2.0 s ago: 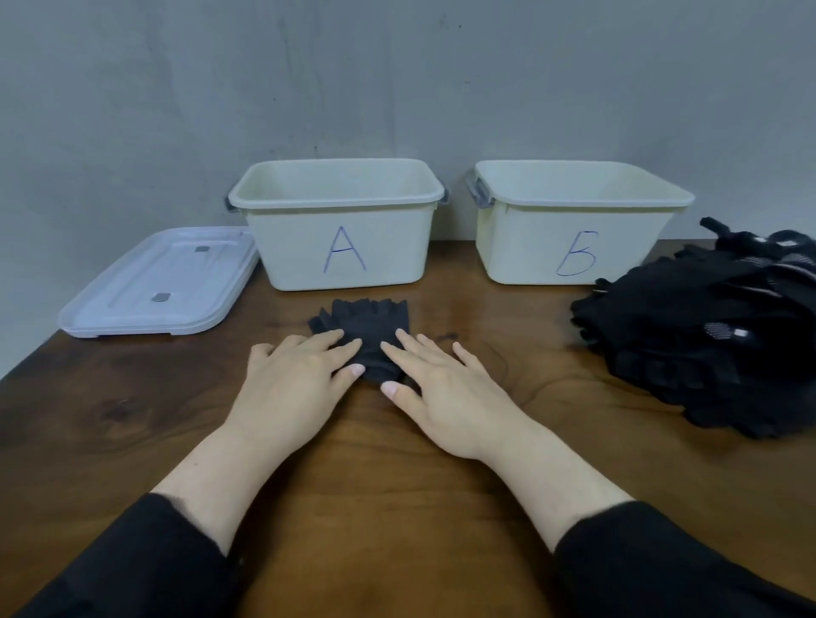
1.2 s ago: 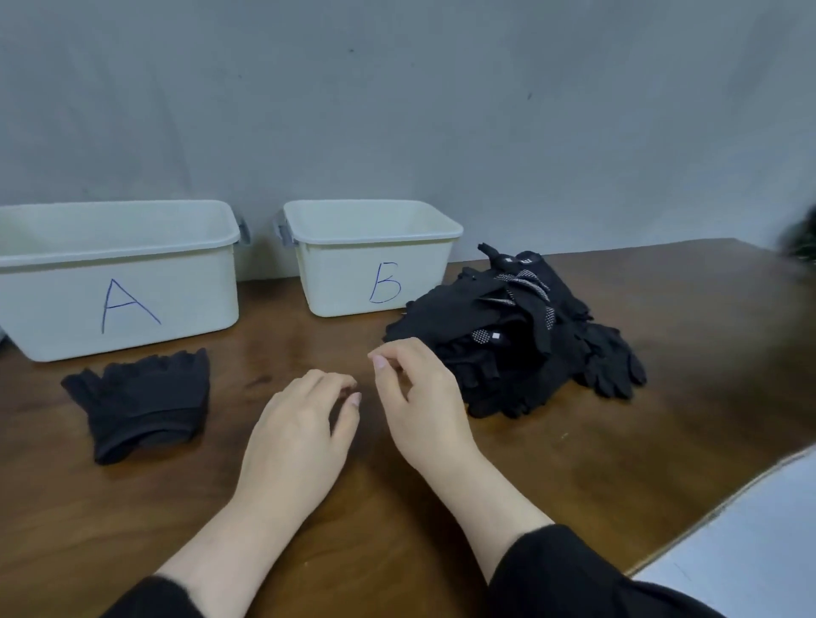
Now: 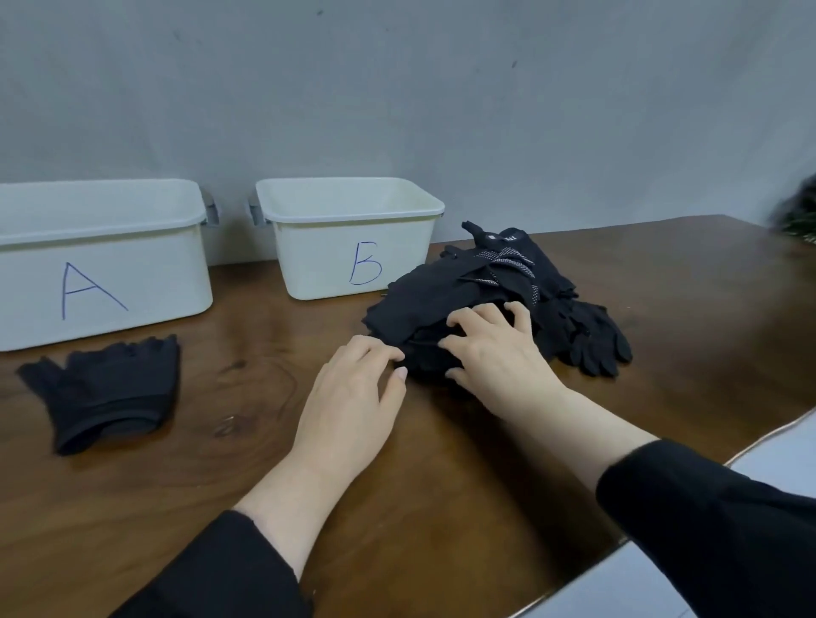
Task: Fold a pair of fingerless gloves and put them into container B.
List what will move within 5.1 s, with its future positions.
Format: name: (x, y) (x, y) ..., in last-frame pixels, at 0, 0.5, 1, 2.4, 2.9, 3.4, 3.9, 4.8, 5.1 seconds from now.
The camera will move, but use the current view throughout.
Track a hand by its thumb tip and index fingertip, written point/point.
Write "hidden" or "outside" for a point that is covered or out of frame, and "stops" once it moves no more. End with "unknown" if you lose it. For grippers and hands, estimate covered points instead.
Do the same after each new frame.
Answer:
black fingerless glove with 5.11 strap: (421, 299) (437, 276) (441, 224) (385, 211) (294, 300) (154, 377) (157, 385) (141, 377) (144, 375)
black knit glove with white grip dots: hidden hidden hidden (403, 398) (377, 402) stops
left hand: (398, 367)/(400, 354) (362, 347)/(366, 334) (304, 344)/(311, 332) (386, 360)/(355, 401) (207, 345)/(211, 307) (42, 386)/(35, 356) (45, 391)/(68, 369) (50, 387)/(43, 378) (70, 416)/(94, 396)
right hand: (453, 378)/(452, 357) (474, 224)/(471, 239) (475, 155)/(461, 163) (386, 150)/(374, 156) (263, 225)/(248, 243) (129, 313)/(162, 291) (150, 376)/(169, 357) (131, 368)/(153, 340) (136, 372)/(176, 388)

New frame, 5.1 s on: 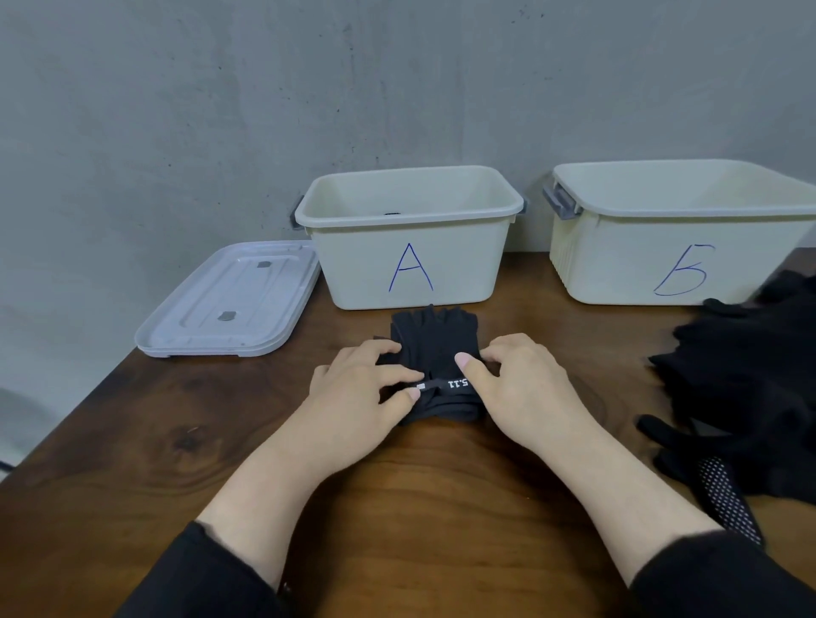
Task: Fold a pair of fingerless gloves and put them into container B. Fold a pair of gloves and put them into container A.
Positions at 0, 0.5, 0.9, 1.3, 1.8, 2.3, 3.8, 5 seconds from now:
black fingerless glove: (442, 410) (449, 415) (459, 416) (388, 434) (388, 422) (665, 270) hidden hidden
black fingerless glove with 5.11 strap: (436, 350) (436, 352) (441, 355) (419, 376) (405, 359) (607, 212) hidden hidden
left hand: (417, 383)/(426, 368) (425, 408)/(426, 389) (444, 409)/(429, 412) (399, 325)/(384, 305) (371, 317)/(376, 302) (472, 324)/(478, 313) (618, 323)/(623, 314) (377, 351)/(382, 331)
right hand: (461, 355)/(478, 375) (461, 348)/(485, 387) (460, 363)/(475, 376) (463, 376)/(452, 363) (449, 361)/(439, 344) (672, 158)/(671, 145) (721, 225)/(721, 252) (555, 373)/(558, 344)

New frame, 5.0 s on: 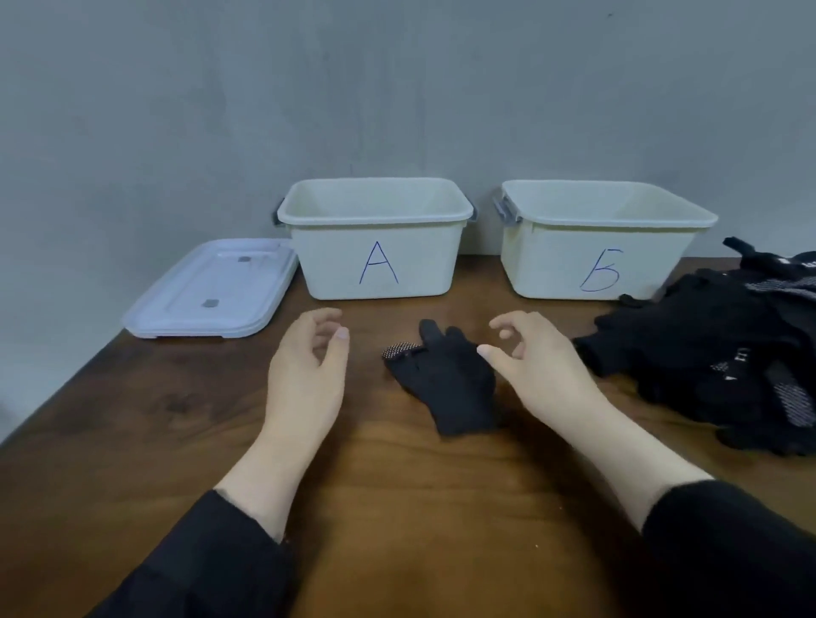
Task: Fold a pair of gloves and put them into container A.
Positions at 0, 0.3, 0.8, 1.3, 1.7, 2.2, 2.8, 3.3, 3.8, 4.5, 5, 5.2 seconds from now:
black knit glove with white grip dots: (449, 376) (439, 378) (437, 359) (454, 238) (423, 354) (444, 339) stops
black knit glove with white grip dots: (644, 334) (644, 334) (644, 334) (644, 334) (644, 334) (644, 334) (629, 330) (584, 342) (543, 355) (563, 346) (540, 304) (516, 298)
left hand: (340, 325)/(344, 311) (405, 373)/(412, 367) (363, 330)/(365, 311) (346, 315)/(352, 305) (374, 337)/(386, 332) (404, 367)/(405, 375) (468, 346)/(478, 353) (487, 350)/(495, 354) (489, 354)/(498, 354) (421, 328)/(431, 330) (392, 352)/(407, 352) (372, 339)/(385, 335)
right hand: (482, 345)/(486, 323) (444, 426)/(434, 401) (463, 341)/(457, 345) (459, 172)/(456, 190) (435, 405)/(423, 389) (457, 366)/(444, 369) (571, 359)/(578, 354) (546, 380)/(525, 373) (546, 368)/(576, 384) (592, 339)/(564, 326) (536, 236)/(530, 216) (517, 223)/(516, 215)

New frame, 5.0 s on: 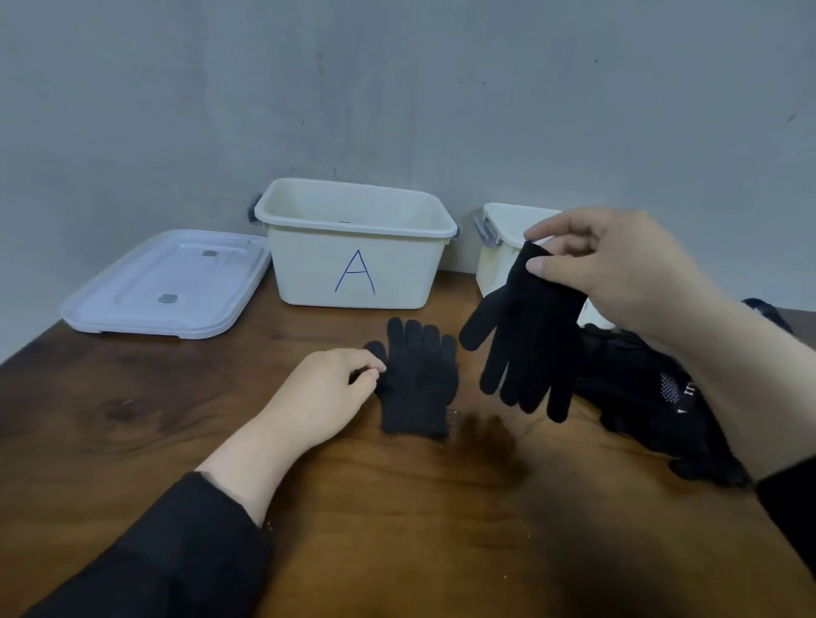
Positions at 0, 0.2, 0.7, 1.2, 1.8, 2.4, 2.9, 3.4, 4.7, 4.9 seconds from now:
black knit glove with white grip dots: (418, 377) (418, 377) (418, 377) (418, 377) (418, 377) (407, 423) (412, 405) (407, 392) (410, 376) (408, 373)
black knit glove with white grip dots: (532, 331) (507, 323) (419, 273) (410, 364) (419, 369) (426, 365) (429, 361) (424, 354) stops
left hand: (371, 366)/(386, 367) (351, 350)/(364, 347) (338, 332)/(350, 325) (387, 374)/(386, 368) (378, 381)/(387, 373) (420, 430)/(415, 400) (404, 396)/(409, 401) (398, 384)/(401, 351) (400, 365)/(406, 359) (395, 358)/(394, 338)
right hand: (531, 261)/(527, 242) (514, 247)/(513, 239) (440, 259)/(432, 259) (426, 423)/(422, 410) (419, 426)/(421, 425) (433, 421)/(432, 418) (425, 418)/(427, 388) (435, 384)/(434, 369) (440, 369)/(438, 357) (438, 367)/(433, 359)

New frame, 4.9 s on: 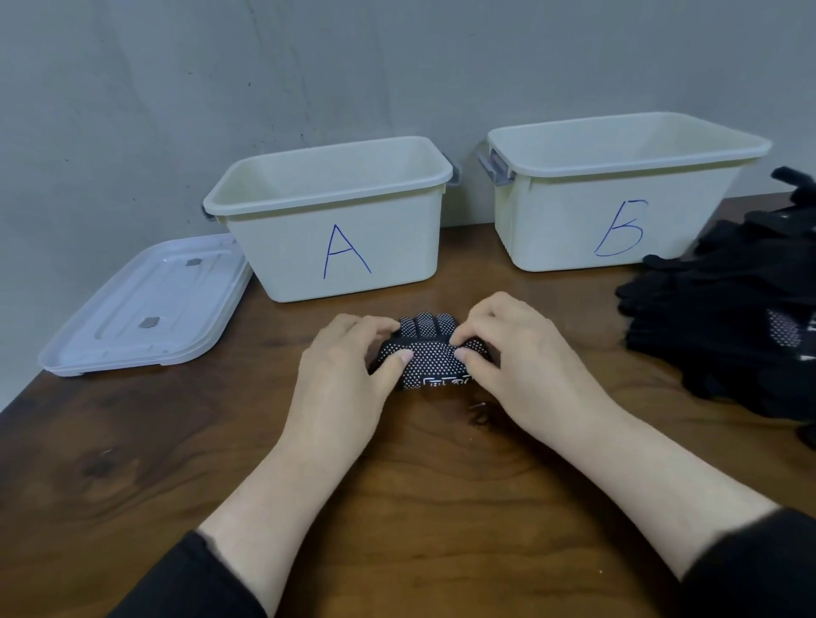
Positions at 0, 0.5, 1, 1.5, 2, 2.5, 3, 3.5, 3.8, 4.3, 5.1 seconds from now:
black knit glove with white grip dots: (431, 358) (441, 356) (439, 354) (449, 384) (456, 391) (471, 406) (391, 90) (364, 180) (354, 199) (284, 164) hidden
black knit glove with white grip dots: (430, 339) (441, 343) (438, 343) (451, 378) (456, 385) (462, 401) (387, 84) (360, 175) (350, 194) (350, 184) (350, 184)
left hand: (404, 349)/(399, 324) (431, 381)/(436, 334) (422, 374)/(430, 341) (430, 368)/(435, 353) (432, 385)/(433, 360) (406, 370)/(409, 337) (222, 190)/(233, 178) (241, 180)/(247, 182) (242, 184)/(247, 177) (244, 168)/(249, 168) (640, 324)/(648, 300)
right hand: (460, 351)/(452, 343) (455, 380)/(435, 334) (460, 361)/(445, 356) (476, 360)/(458, 362) (457, 374)/(438, 355) (457, 398)/(433, 384) (414, 98)/(400, 104) (382, 182)/(382, 173) (362, 199)/(385, 209) (343, 53)/(341, 44) (703, 329)/(686, 301)

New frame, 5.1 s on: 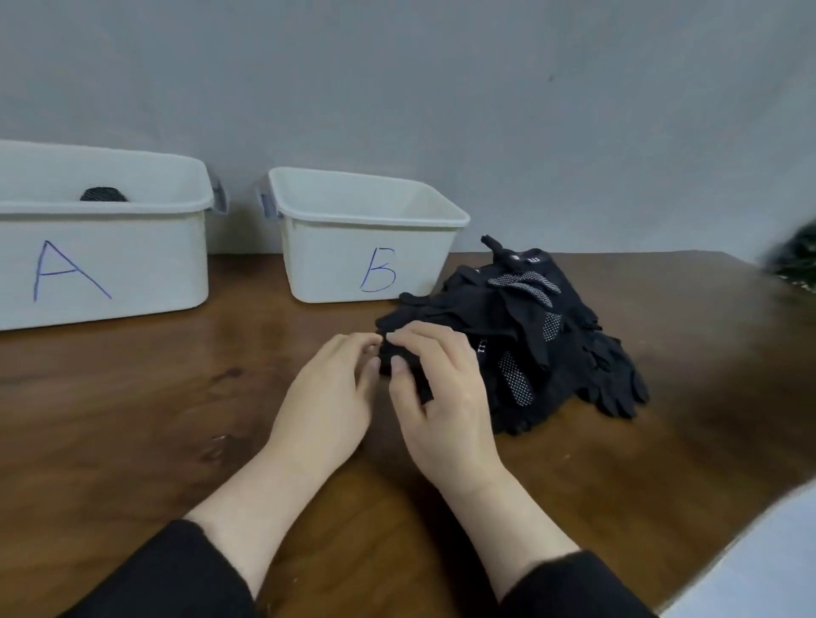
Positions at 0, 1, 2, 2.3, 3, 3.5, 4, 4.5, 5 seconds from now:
black knit glove with white grip dots: (525, 306) (560, 302) (209, 413) (225, 421) (235, 413) (261, 413) stops
black knit glove with white grip dots: hidden hidden hidden hidden (463, 315) (463, 315) (463, 315) (463, 311) (332, 359)
left hand: (374, 353)/(383, 333) (322, 390)/(334, 365) (47, 342)/(71, 320) (154, 393)/(170, 403) (183, 399)/(210, 382) (206, 402)/(215, 403) (321, 385)/(327, 384) (290, 373)/(299, 374) (163, 390)/(185, 392)
right hand: (402, 356)/(395, 334) (572, 236)/(563, 253) (178, 523)/(162, 455) (209, 505)/(209, 463) (241, 458)/(233, 469) (270, 405)/(271, 436) (497, 337)/(514, 299) (497, 260)/(496, 258) (368, 265)/(363, 289)

